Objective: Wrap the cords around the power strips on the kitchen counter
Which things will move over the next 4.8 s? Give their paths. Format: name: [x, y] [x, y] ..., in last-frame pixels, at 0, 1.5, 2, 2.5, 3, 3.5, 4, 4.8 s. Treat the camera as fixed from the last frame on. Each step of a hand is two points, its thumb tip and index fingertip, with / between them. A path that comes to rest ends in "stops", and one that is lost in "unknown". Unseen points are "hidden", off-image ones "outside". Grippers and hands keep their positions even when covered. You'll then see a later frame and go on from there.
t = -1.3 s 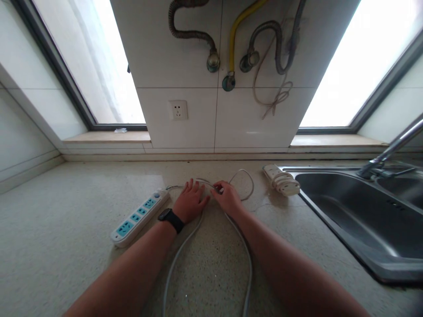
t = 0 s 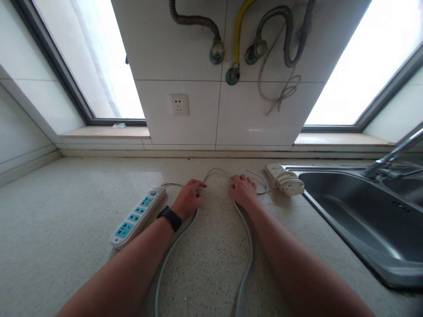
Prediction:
left hand: [199, 196]/[207, 187] [203, 194]/[208, 188] [203, 194]/[208, 188] [203, 194]/[208, 189] [203, 194]/[208, 189] [204, 194]/[208, 189] [203, 200]/[209, 193] outside/[170, 284]
right hand: [233, 185]/[232, 178] [229, 185]/[233, 173] [228, 185]/[232, 172] [228, 185]/[232, 172] [228, 185]/[232, 172] [228, 185]/[232, 172] [226, 189]/[225, 178] [256, 269]/[260, 247]

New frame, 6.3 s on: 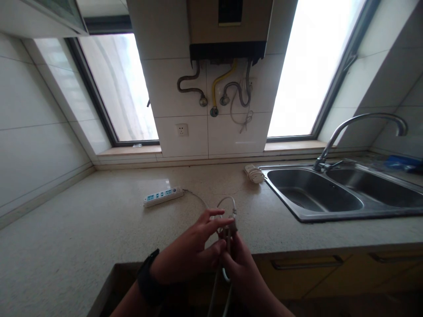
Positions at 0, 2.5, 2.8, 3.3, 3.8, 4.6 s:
white power strip with blue sockets and grey cord: [163, 196] [173, 200] [187, 204] [198, 204] [210, 184] [179, 206]
right hand: [217, 245]/[218, 235] [202, 229]/[184, 213] [198, 232]/[183, 218] [205, 220]/[218, 196] [217, 195]/[231, 182] [201, 248]/[193, 225]

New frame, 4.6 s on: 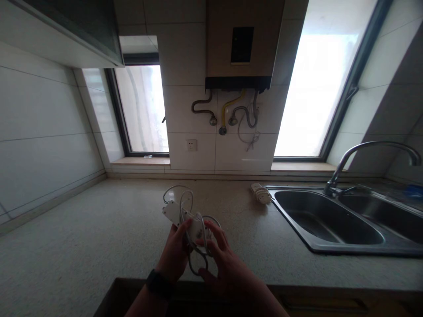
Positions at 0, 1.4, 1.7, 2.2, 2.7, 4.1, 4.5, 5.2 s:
white power strip with blue sockets and grey cord: [184, 221] [205, 280] [199, 252] [205, 242] [209, 239] hidden [169, 191] [169, 191]
left hand: [190, 220]/[188, 217] [206, 282]/[218, 261] [198, 243]/[200, 235] [199, 232]/[196, 219] [203, 226]/[203, 216] unknown
right hand: [206, 269]/[199, 243] [208, 236]/[206, 243] [219, 223]/[212, 236] [203, 241]/[206, 225] [210, 234]/[214, 221] [229, 249]/[226, 238] [228, 254]/[222, 245] [233, 252]/[227, 240]

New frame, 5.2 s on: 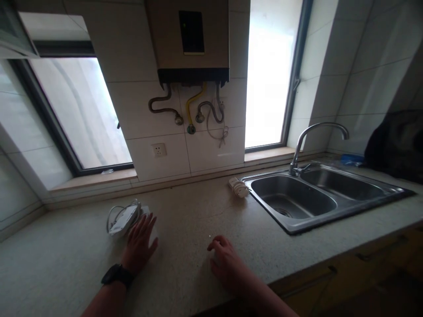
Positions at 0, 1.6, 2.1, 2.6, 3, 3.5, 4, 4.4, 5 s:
cream power strip with red switch and cord: [239, 187] [193, 194] [182, 205] [177, 208] [160, 207] [174, 213] [176, 212] [171, 211] [156, 221]
right hand: [216, 265]/[208, 252] [207, 195]/[200, 199] [191, 215]/[193, 199] [190, 222]/[190, 215] [191, 210]/[195, 213] [211, 191]/[212, 195] [201, 208]/[202, 196] [199, 213]/[200, 211] [205, 207]/[209, 198]

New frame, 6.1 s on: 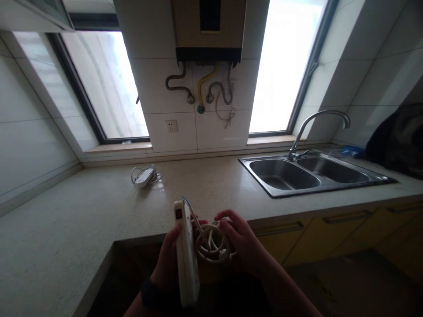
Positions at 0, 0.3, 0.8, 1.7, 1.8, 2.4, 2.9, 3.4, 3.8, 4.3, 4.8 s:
cream power strip with red switch and cord: [186, 252] [183, 270] [179, 307] [160, 280] [160, 280] [175, 307] [170, 302] [164, 291] [173, 311] [177, 288] [175, 274]
left hand: [183, 225]/[197, 219] [180, 244]/[192, 228] [182, 275]/[190, 243] [149, 274]/[160, 241] [149, 279]/[159, 242] [173, 310]/[183, 255] [171, 293]/[179, 246] [173, 287]/[170, 243] outside/[183, 272] [193, 296]/[184, 249] [192, 279]/[180, 251]
right hand: [221, 222]/[218, 222] [220, 261]/[219, 253] [229, 259]/[221, 263] [247, 269]/[250, 256] [242, 279]/[241, 261] outside/[200, 273] [232, 270]/[215, 271] [270, 250]/[241, 259] [248, 258]/[224, 273] [222, 284]/[204, 316] [224, 298]/[219, 283]

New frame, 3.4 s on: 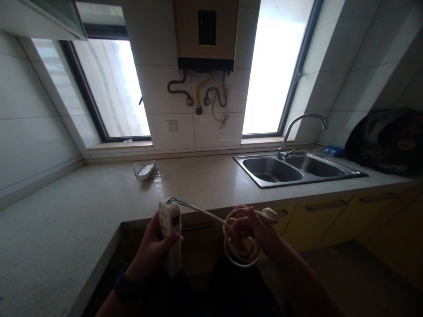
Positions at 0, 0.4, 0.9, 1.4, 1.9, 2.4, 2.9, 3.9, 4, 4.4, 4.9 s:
cream power strip with red switch and cord: [171, 237] [179, 246] [181, 236] [178, 233] [154, 223] [146, 222] [177, 211] [156, 202] [145, 197] [116, 208] [127, 216]
left hand: [178, 234]/[174, 210] [184, 255]/[185, 223] [193, 240]/[185, 214] [192, 232]/[182, 215] [161, 211]/[155, 205] [156, 212]/[147, 204] [191, 214]/[180, 198] [173, 201]/[157, 188] [162, 193]/[146, 182] [124, 194]/[114, 193] [137, 199]/[131, 195]
right hand: [248, 206]/[229, 220] [234, 215]/[216, 228] [214, 231]/[201, 255] [216, 251]/[213, 241] [259, 209]/[258, 197] [281, 201]/[286, 194] [196, 251]/[191, 239] [226, 222]/[231, 226] [226, 232]/[231, 230] [290, 192]/[287, 199] [298, 200]/[297, 202]

